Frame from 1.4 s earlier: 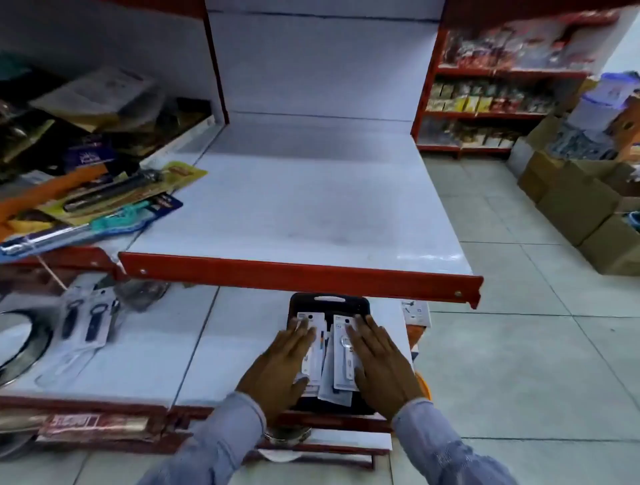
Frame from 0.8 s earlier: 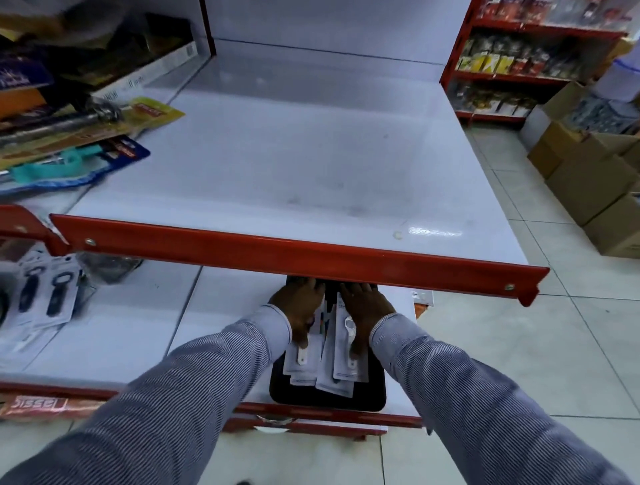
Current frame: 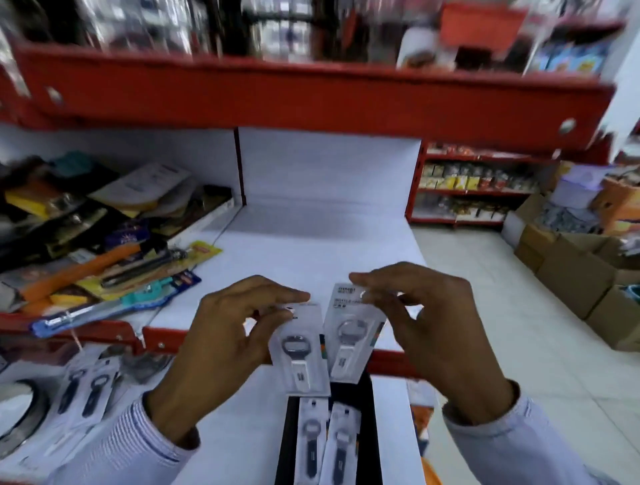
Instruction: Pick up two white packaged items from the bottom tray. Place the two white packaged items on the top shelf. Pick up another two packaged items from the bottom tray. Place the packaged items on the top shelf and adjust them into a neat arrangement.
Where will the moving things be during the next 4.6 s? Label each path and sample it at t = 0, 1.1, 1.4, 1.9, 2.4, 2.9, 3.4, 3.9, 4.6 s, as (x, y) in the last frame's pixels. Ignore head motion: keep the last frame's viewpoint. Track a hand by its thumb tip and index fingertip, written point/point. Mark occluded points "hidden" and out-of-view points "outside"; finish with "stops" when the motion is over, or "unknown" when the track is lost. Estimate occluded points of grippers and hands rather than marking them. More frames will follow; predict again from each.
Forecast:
packaged white-handled bottle opener: (298, 350) (298, 305) stops
packaged white-handled bottle opener: (351, 334) (339, 309) stops
packaged dark-handled bottle opener: (312, 440) (312, 440) (312, 440) (311, 442) (309, 443) (335, 347) (375, 290) (379, 302) (377, 318)
packaged dark-handled bottle opener: (342, 447) (342, 447) (342, 447) (339, 447) (341, 443) (384, 335) (420, 290) (421, 305) (417, 323)
left hand: (287, 310)/(308, 297) (322, 350)/(311, 292) (324, 461)/(326, 408) (308, 469)/(317, 392) (299, 428)/(318, 411) (320, 320)/(329, 295) (362, 253)/(360, 241) (373, 313)/(375, 275) (372, 334)/(373, 290)
right hand: (373, 291)/(356, 278) (358, 341)/(362, 296) (367, 447)/(348, 403) (343, 456)/(345, 388) (343, 433)/(335, 419) (405, 295)/(397, 271) (418, 249)/(416, 249) (421, 312)/(413, 282) (415, 334)/(402, 296)

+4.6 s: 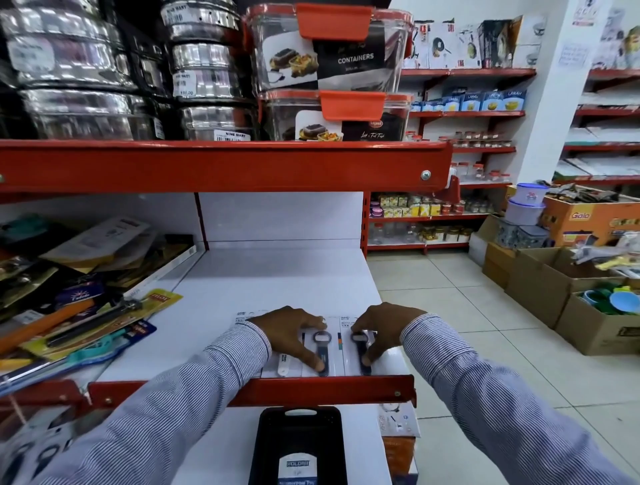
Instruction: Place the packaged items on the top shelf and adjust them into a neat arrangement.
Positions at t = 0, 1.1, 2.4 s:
packaged white-handled bottle opener: (247, 322) (247, 322) (207, 353)
left hand: (322, 365)/(325, 322) (289, 368)/(293, 321) (237, 365)/(253, 321)
right hand: (362, 360)/(352, 325) (321, 361)/(323, 330) (322, 363)/(323, 331)

